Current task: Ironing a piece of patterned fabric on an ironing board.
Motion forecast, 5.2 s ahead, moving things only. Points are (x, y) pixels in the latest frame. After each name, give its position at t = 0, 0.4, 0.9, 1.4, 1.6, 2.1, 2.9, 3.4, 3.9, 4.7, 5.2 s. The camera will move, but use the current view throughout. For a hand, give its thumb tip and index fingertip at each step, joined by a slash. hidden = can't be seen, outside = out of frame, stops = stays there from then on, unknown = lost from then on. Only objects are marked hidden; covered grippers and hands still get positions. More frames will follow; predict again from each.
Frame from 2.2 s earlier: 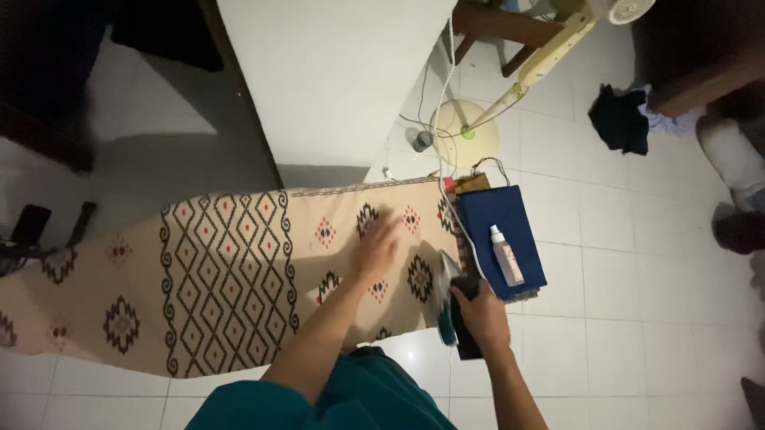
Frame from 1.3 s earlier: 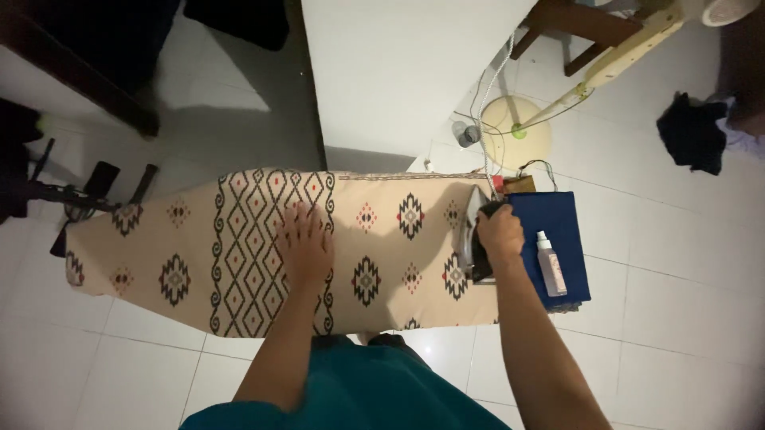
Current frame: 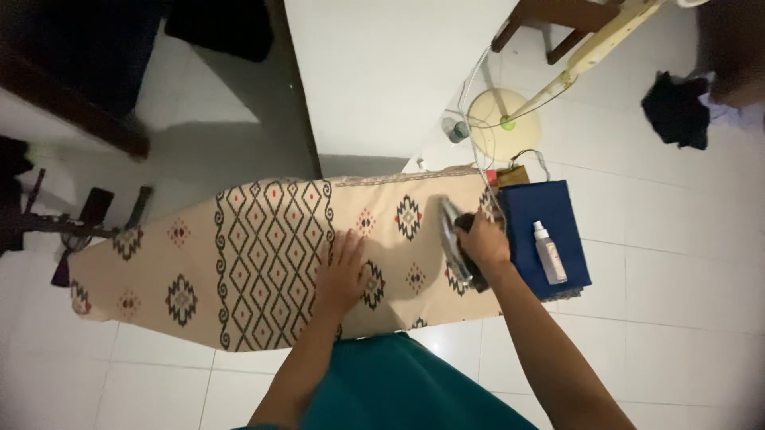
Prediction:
black and silver clothes iron: (463, 246) (464, 244) (463, 275) (437, 275) (441, 273) (449, 244) (442, 235) (453, 224) (462, 218) (475, 233) (462, 244)
left hand: (367, 266)/(361, 237) (365, 264)/(358, 237) (365, 265)/(361, 238) (362, 263)/(360, 237) (362, 263)/(359, 238) (363, 268)/(357, 238) (350, 262)/(338, 235) (346, 257)/(337, 234) (348, 260)/(338, 233) stops
right hand: (456, 228)/(481, 216) (456, 229)/(480, 223) (455, 272)/(475, 258) (437, 272)/(452, 258) (437, 277)/(450, 260) (443, 228)/(467, 219) (437, 221)/(460, 208) (451, 210)/(473, 194) (459, 202)/(486, 194) (471, 217)/(497, 207) (460, 227)/(482, 217)

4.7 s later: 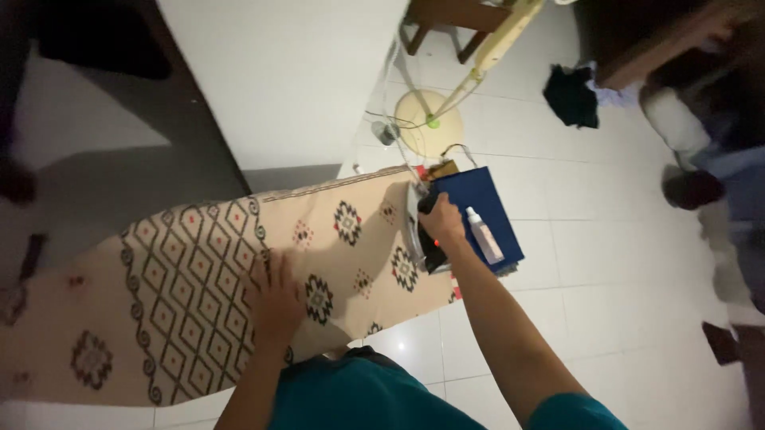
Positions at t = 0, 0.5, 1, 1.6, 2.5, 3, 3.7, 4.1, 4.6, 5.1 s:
black and silver clothes iron: (424, 229) (413, 243) (418, 247) (375, 278) (397, 243) (405, 252) (418, 252) (446, 321) (456, 336) (453, 328)
left hand: (298, 280)/(283, 254) (300, 283)/(284, 257) (300, 283)/(284, 256) (298, 286)/(285, 256) (299, 285)/(283, 254) (297, 283)/(283, 254) (298, 281)/(284, 252) (395, 242)/(390, 213) (417, 253)/(412, 220) (411, 254)/(409, 225)
right hand: (418, 214)/(441, 201) (408, 225)/(428, 213) (410, 238)/(428, 220) (377, 283)/(385, 257) (392, 231)/(410, 216) (401, 241)/(419, 228) (415, 241)/(436, 219) (442, 311)/(455, 302) (462, 318)/(476, 318) (453, 311)/(468, 311)

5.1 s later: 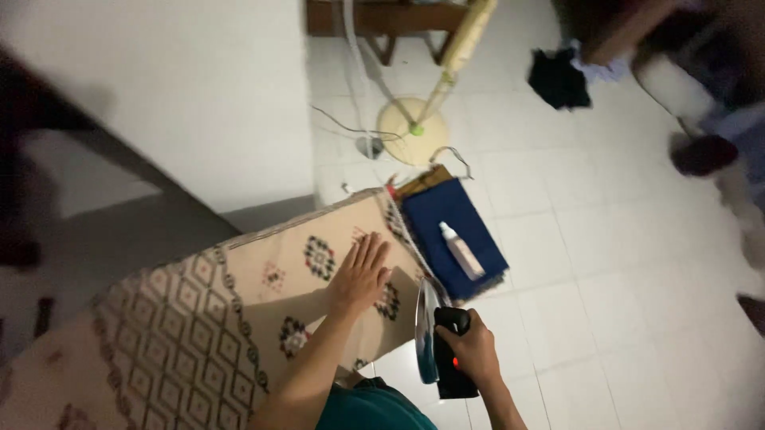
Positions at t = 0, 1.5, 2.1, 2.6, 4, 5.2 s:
black and silver clothes iron: (443, 340) (321, 267) (338, 274) stops
small spray bottle: (461, 252) (461, 252) (462, 240) (458, 219) (476, 231) (612, 282)
stack of folded clothes with navy top piece: (454, 238) (454, 238) (454, 238) (427, 227) (425, 226) (552, 277)
left hand: (390, 270)/(385, 240) (221, 303)/(197, 280) (278, 263)/(276, 251) (417, 243)/(392, 233) (417, 240)/(377, 232) (529, 295)/(522, 290)
right hand: (438, 325)/(456, 321) (309, 264)/(331, 243) (466, 263)/(477, 260) (453, 237)/(467, 226) (461, 252)/(465, 237) (592, 303)/(584, 289)

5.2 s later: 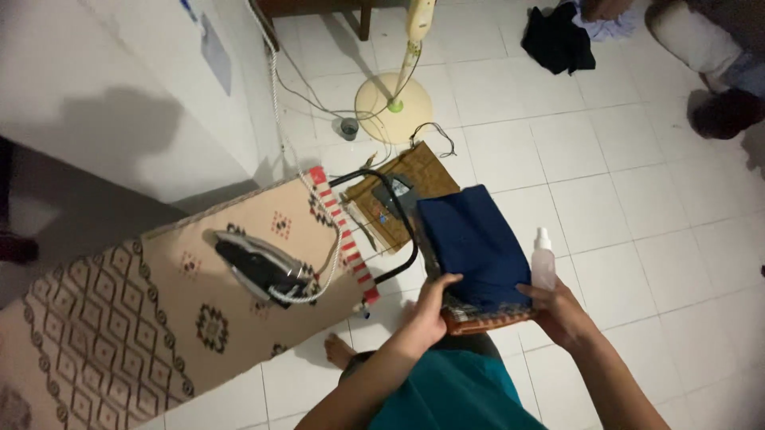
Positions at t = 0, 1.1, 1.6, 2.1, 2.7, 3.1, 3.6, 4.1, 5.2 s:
black and silver clothes iron: (263, 266) (263, 266) (263, 266) (263, 266) (248, 248) (295, 178) (396, 98) (325, 139) (184, 254)
small spray bottle: (543, 265) (462, 170) (466, 240) (503, 213) (237, 232) (346, 161) (445, 103) (366, 131) (202, 259)
stack of folded clothes with navy top piece: (476, 258) (422, 162) (391, 191) stops
beige patterned fabric: (119, 334) (119, 334) (119, 334) (119, 334) (119, 334) (97, 353) (112, 333) (137, 282) (137, 282)
left hand: (457, 277)/(457, 273) (416, 183)/(399, 190) (472, 195)/(439, 209) unknown
right hand: (518, 287)/(520, 272) (449, 183)/(457, 165) (462, 237)/(457, 239) (494, 199)/(485, 201) (218, 238)/(225, 226) (319, 166)/(317, 148) (423, 94)/(424, 84) (346, 135)/(347, 133) (185, 276)/(184, 241)

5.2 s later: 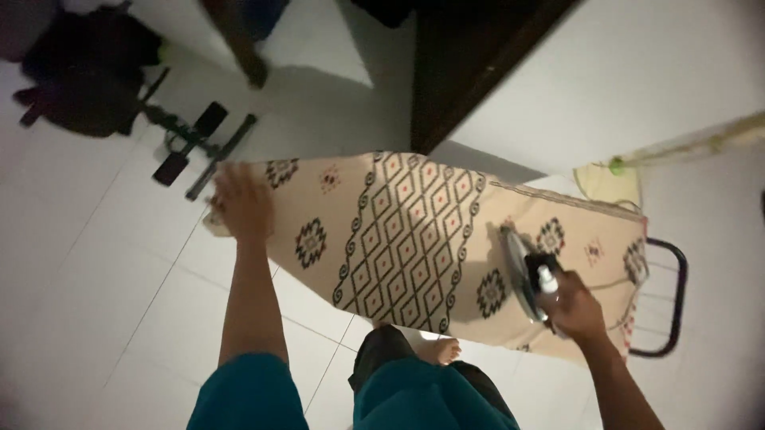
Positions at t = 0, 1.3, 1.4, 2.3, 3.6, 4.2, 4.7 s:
black and silver clothes iron: (532, 275) (611, 260) (606, 256) (577, 253) (637, 311) (667, 277) (662, 313)
small spray bottle: (550, 290) (622, 256) (625, 247) (600, 275) (616, 317) (651, 269) (645, 308)
beige patterned fabric: (418, 245) (418, 245) (418, 245) (433, 236) (427, 242) stops
left hand: (261, 181)/(239, 161) (344, 199)/(325, 181) (289, 194)/(263, 184) (194, 187)/(198, 179) (540, 256)/(543, 225) (573, 251)/(567, 220) (594, 265)/(602, 236)
right hand: (536, 298)/(542, 267) (599, 260)/(629, 244) (599, 252)/(630, 245) (589, 278)/(605, 270) (599, 315)/(623, 303) (632, 271)/(652, 270) (633, 311)/(652, 301)

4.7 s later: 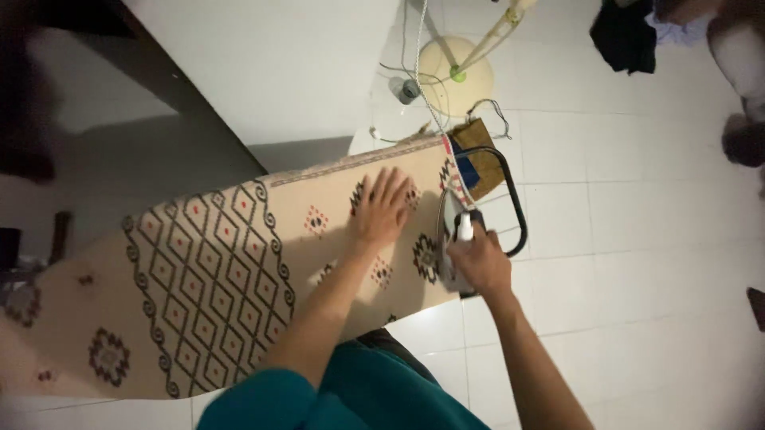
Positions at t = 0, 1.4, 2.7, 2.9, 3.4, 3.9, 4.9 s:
black and silver clothes iron: (460, 245) (423, 249) (341, 237) (396, 210) (411, 220) (399, 226) (399, 226)
small spray bottle: (464, 236) (432, 247) (369, 237) (413, 194) (429, 209) (336, 270) (339, 258)
beige patterned fabric: (221, 287) (221, 287) (221, 287) (221, 287) (221, 287) (221, 287) (242, 257)
left hand: (411, 212)/(408, 179) (288, 256)/(275, 228) (133, 262)/(102, 239) (135, 258)/(105, 235) (137, 271)/(105, 250) (243, 302)/(228, 275) (74, 343)/(72, 354)
right hand: (451, 247)/(471, 225) (423, 258)/(428, 236) (352, 258)/(361, 225) (394, 208)/(419, 184) (413, 225)/(427, 194) (340, 244)/(340, 230) (333, 228)/(343, 210)

